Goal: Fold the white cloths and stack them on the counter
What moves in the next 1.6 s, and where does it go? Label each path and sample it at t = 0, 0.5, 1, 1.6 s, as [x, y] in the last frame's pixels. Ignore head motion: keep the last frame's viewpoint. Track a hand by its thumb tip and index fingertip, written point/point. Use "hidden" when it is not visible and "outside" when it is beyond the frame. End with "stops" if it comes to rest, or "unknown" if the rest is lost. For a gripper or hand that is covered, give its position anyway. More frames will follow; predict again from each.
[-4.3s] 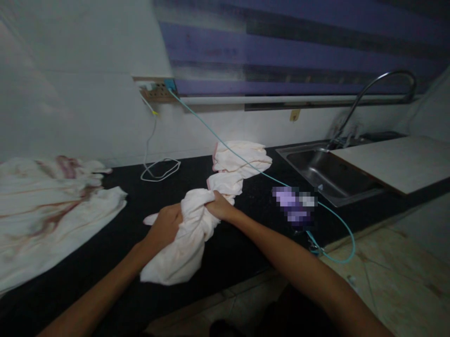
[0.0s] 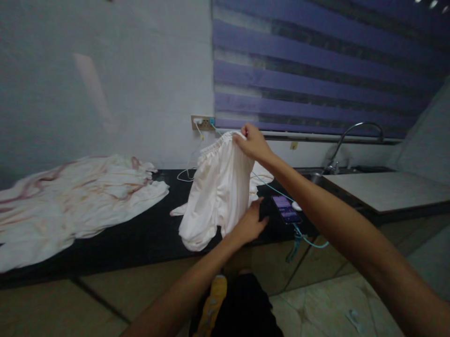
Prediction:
white trousers with elastic waistband: [218, 192] [196, 168] [207, 220] [190, 223]
right hand: [234, 136]/[240, 136] [261, 169]/[261, 173] [260, 212]/[259, 207] [267, 221]/[265, 212]

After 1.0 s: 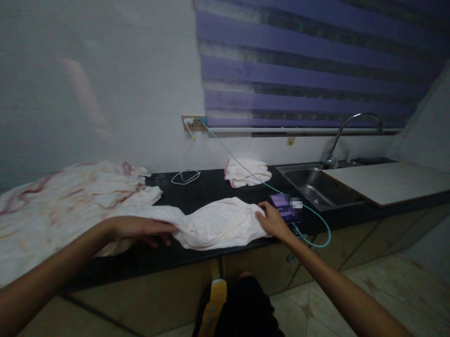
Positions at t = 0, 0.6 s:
white trousers with elastic waistband: [200, 226] [183, 230]
left hand: [180, 212]/[180, 217] [239, 202]/[232, 208]
right hand: [257, 213]/[256, 207] [264, 222]/[262, 213]

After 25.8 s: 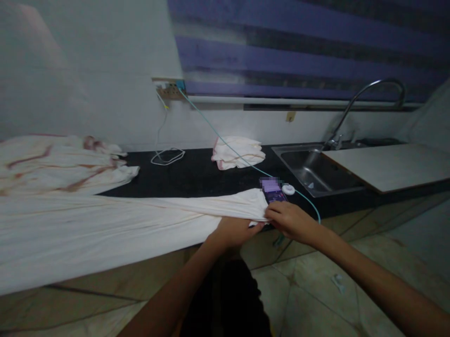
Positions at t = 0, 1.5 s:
white trousers with elastic waistband: [116, 232] [75, 239]
left hand: [262, 225]/[263, 212] [196, 210]/[197, 202]
right hand: [272, 220]/[265, 221] [227, 186]/[224, 180]

